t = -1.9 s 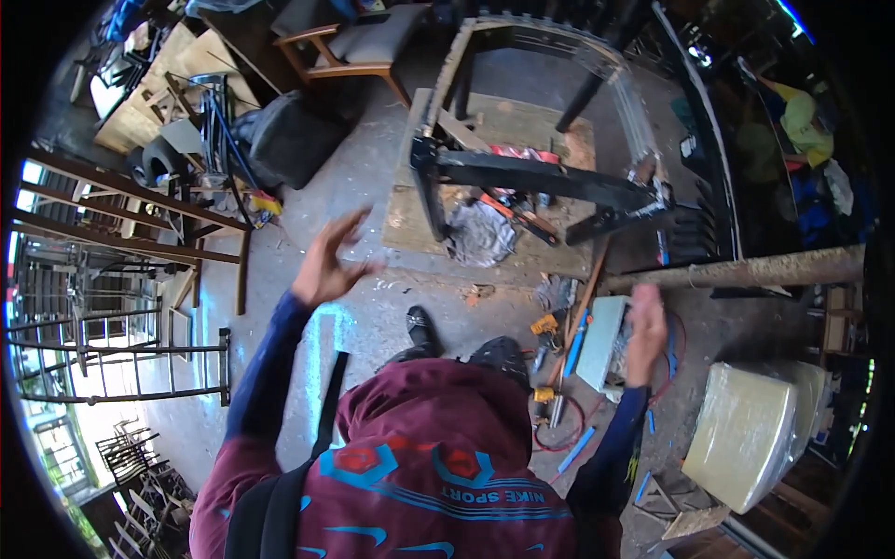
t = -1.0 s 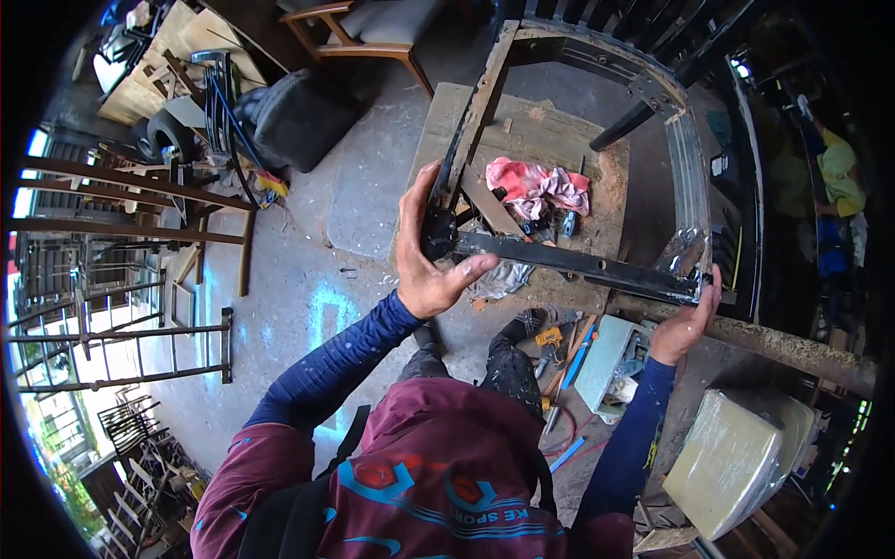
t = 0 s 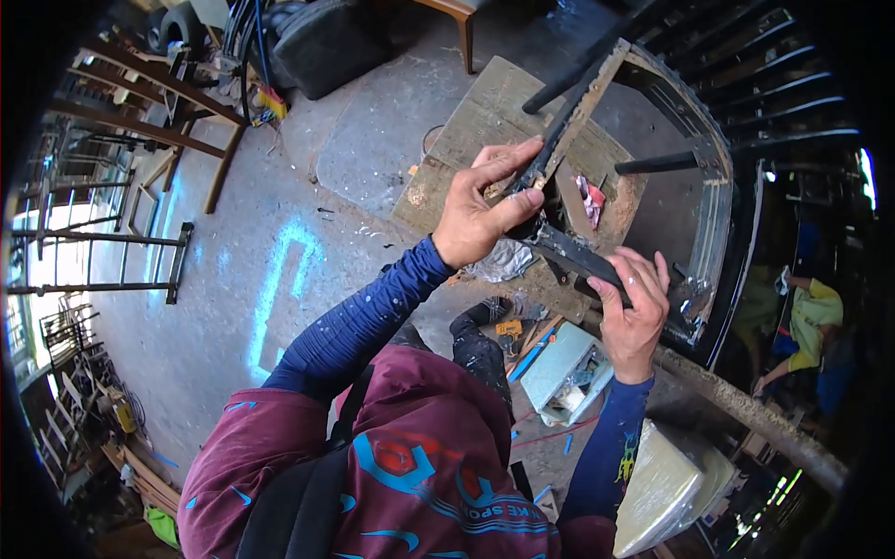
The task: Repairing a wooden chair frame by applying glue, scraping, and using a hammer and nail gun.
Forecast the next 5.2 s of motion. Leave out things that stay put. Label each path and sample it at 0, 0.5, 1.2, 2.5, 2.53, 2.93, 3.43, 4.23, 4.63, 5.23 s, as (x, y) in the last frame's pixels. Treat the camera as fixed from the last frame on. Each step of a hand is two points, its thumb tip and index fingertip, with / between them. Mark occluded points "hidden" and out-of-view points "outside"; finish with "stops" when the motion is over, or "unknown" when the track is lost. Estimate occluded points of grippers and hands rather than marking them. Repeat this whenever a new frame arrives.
black wooden chair frame: (636, 182) (623, 166) (623, 166) (623, 166) (623, 166) (623, 166) (623, 166) (646, 176) (637, 180) (629, 184)
Coca-Cola bottle of white glue: hidden hidden hidden (597, 395) (597, 394) (587, 378) (739, 456) (776, 298) (743, 287) (753, 313)
clear plastic bottle with green label: hidden (615, 387) (585, 377) (608, 416) (608, 416) hidden hidden hidden hidden hidden
left hand: (532, 197)/(534, 143) (371, 254)/(372, 258) (320, 282)/(314, 278) (457, 319)/(454, 315) (483, 326)/(480, 322) (564, 397)/(560, 379) (516, 317)/(520, 272) (545, 261)/(529, 139) (535, 272)/(518, 153) (533, 269)/(521, 163)
right hand: (596, 276)/(608, 258) (520, 400)/(524, 397) (567, 372)/(578, 373) (592, 400)/(604, 398) (593, 401)/(606, 398) (587, 400)/(611, 390) (769, 487)/(793, 449) (789, 309)/(808, 286) (785, 309)/(791, 264) (780, 337)/(790, 306)

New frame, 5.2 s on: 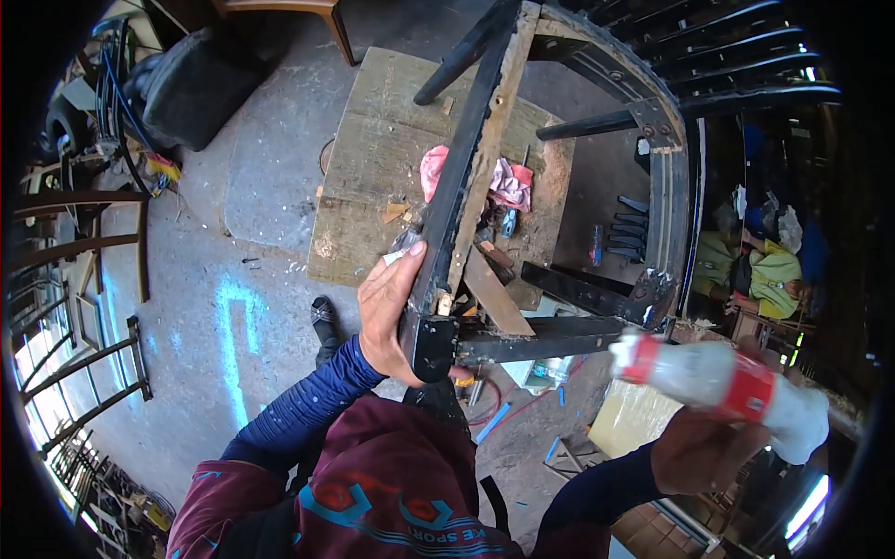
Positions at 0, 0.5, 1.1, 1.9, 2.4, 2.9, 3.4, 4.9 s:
black wooden chair frame: (562, 189) (577, 183) (581, 170) (579, 174) (565, 166) (552, 175) (550, 199) (559, 189)
Coca-Cola bottle of white glue: (727, 389) (680, 351) (679, 325) (674, 324) (662, 306) (636, 322) (559, 318) (549, 288)
left hand: (467, 356)/(417, 242) (470, 357)/(427, 240) (513, 346)/(424, 241) (482, 318)/(425, 237) (459, 339)/(413, 224) (465, 301)/(419, 210) (476, 309)/(426, 214) (467, 316)/(419, 211)
right hand: (751, 440)/(772, 365) (699, 374)/(735, 315) (697, 347)/(731, 303) (686, 350)/(725, 312) (706, 340)/(697, 299) (697, 378)/(704, 341) (672, 345)/(692, 316) (645, 319)/(662, 290)

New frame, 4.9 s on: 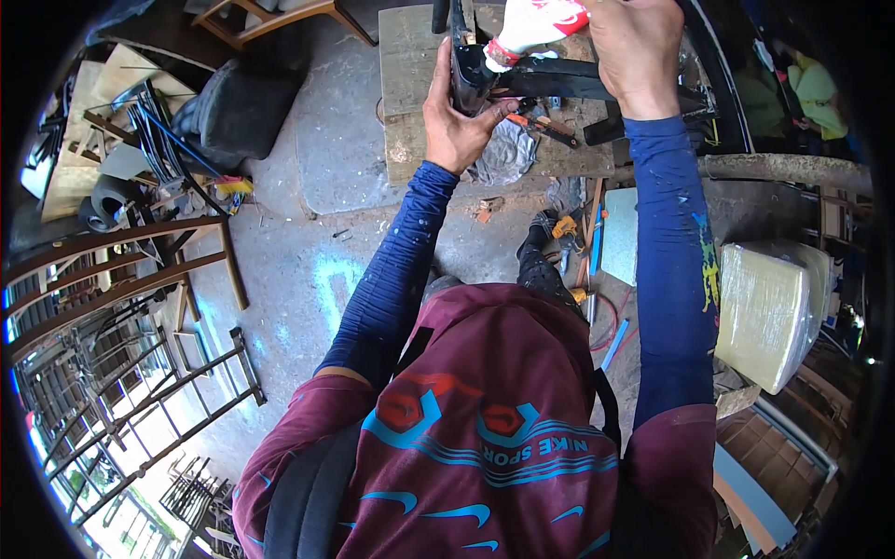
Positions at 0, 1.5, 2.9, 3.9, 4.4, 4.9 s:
black wooden chair frame: (566, 35) (559, 86) stops
Coca-Cola bottle of white glue: (543, 21) (625, 251) (582, 226) (562, 278) (646, 220) (646, 220)
left hand: (521, 111)/(447, 40) (379, 277)/(374, 271) (407, 384)/(405, 377) (352, 285)/(344, 284) (369, 306)/(368, 302) (371, 310)/(368, 311)
right hand: outside (641, 240)/(636, 240) (562, 197)/(581, 191) (569, 273)/(574, 291) (614, 229)/(626, 228) (577, 193)/(583, 196)

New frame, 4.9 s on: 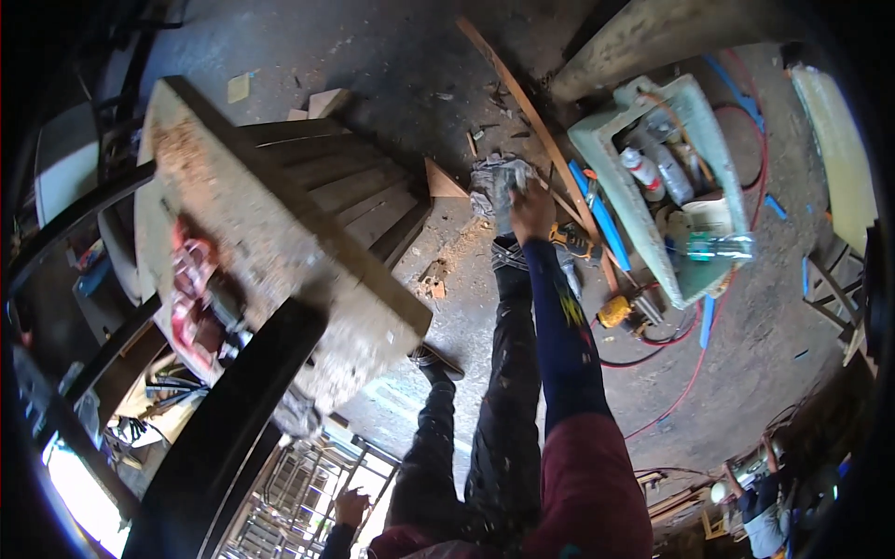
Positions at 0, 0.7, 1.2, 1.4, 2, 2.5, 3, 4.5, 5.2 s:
black wooden chair frame: (140, 391) (140, 391) (140, 391) (70, 379) (69, 373) (73, 390) (85, 385) (85, 393) (121, 438)
flat metal scraper blade: (509, 196) (315, 532) outside outside outside (207, 544) outside outside outside
left hand: (363, 496)/(364, 495) (301, 529)/(313, 524) (202, 543)/(163, 495) (223, 544)/(156, 497) (216, 529)/(155, 492) (211, 534)/(174, 513) (211, 537)/(166, 506) (222, 558)/(164, 515) (225, 554)/(170, 521)
right hand: (513, 193)/(526, 188) outside/(324, 533) outside outside outside (224, 544)/(198, 558) outside outside outside

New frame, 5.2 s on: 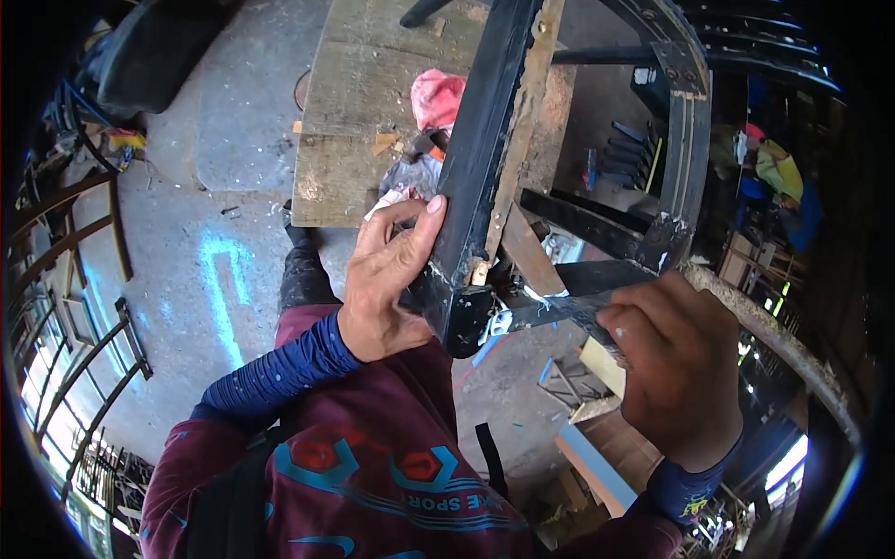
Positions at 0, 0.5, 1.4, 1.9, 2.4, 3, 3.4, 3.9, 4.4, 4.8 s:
black wooden chair frame: (580, 161) (578, 153) (584, 141) (603, 178) (538, 164) (670, 203) (641, 214) (634, 333) (619, 340) (613, 330)
flat metal scraper blade: (594, 324) (590, 306) (585, 312) (608, 259) (557, 251) (654, 349) (542, 264) (568, 386) (454, 320) (436, 289)
left hand: (456, 297)/(447, 193) (456, 305)/(454, 196) (464, 294)/(457, 191) (425, 283)/(394, 194) (350, 329)/(321, 296) (425, 301)/(408, 224) (414, 289)/(435, 174) (425, 281)/(435, 170) (446, 254)/(436, 194) (434, 238)/(434, 201)
right hand: (613, 342)/(620, 333) (617, 353)/(621, 343) (653, 335)/(632, 312) (648, 260)/(621, 253) (583, 240)/(568, 247) (683, 371)/(678, 357) (584, 259)/(574, 220) (558, 394)/(579, 361) (437, 327)/(468, 321) (419, 310)/(448, 290)

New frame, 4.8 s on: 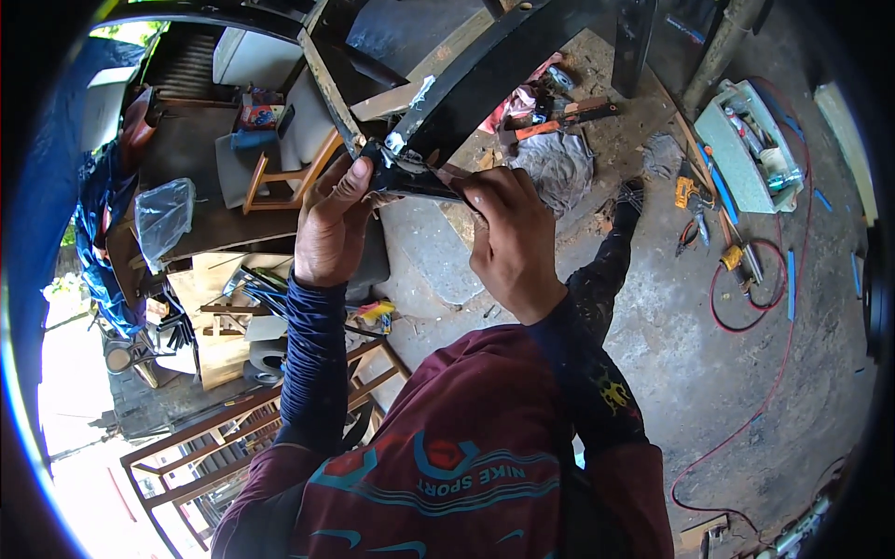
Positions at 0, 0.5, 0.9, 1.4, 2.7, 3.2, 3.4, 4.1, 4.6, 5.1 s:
black wooden chair frame: (441, 42) (439, 39) (441, 36) (442, 39) (433, 25) (383, 23) (378, 13) (388, 34) (447, 50) (431, 50)
flat metal scraper blade: (450, 186) (468, 191) (471, 179) (507, 202) (444, 128) (409, 178) (429, 57) (453, 98) (441, 210) (501, 223)
left hand: (353, 160)/(382, 149) (356, 156)/(385, 147) (358, 157)/(387, 148) (355, 154)/(386, 148) (380, 163)/(393, 140) (401, 158)/(402, 130) (404, 161)/(400, 130) (397, 166)/(399, 135) (376, 170)/(390, 149) (365, 175)/(381, 156)
right hand: (478, 216)/(452, 178) (478, 198)/(475, 184) (497, 203)/(476, 164) (491, 187)/(492, 168) (516, 165)/(473, 135) (439, 130)/(414, 136) (476, 35)/(432, 53) (492, 63)/(453, 78) (462, 217)/(442, 180) (482, 196)/(473, 182)

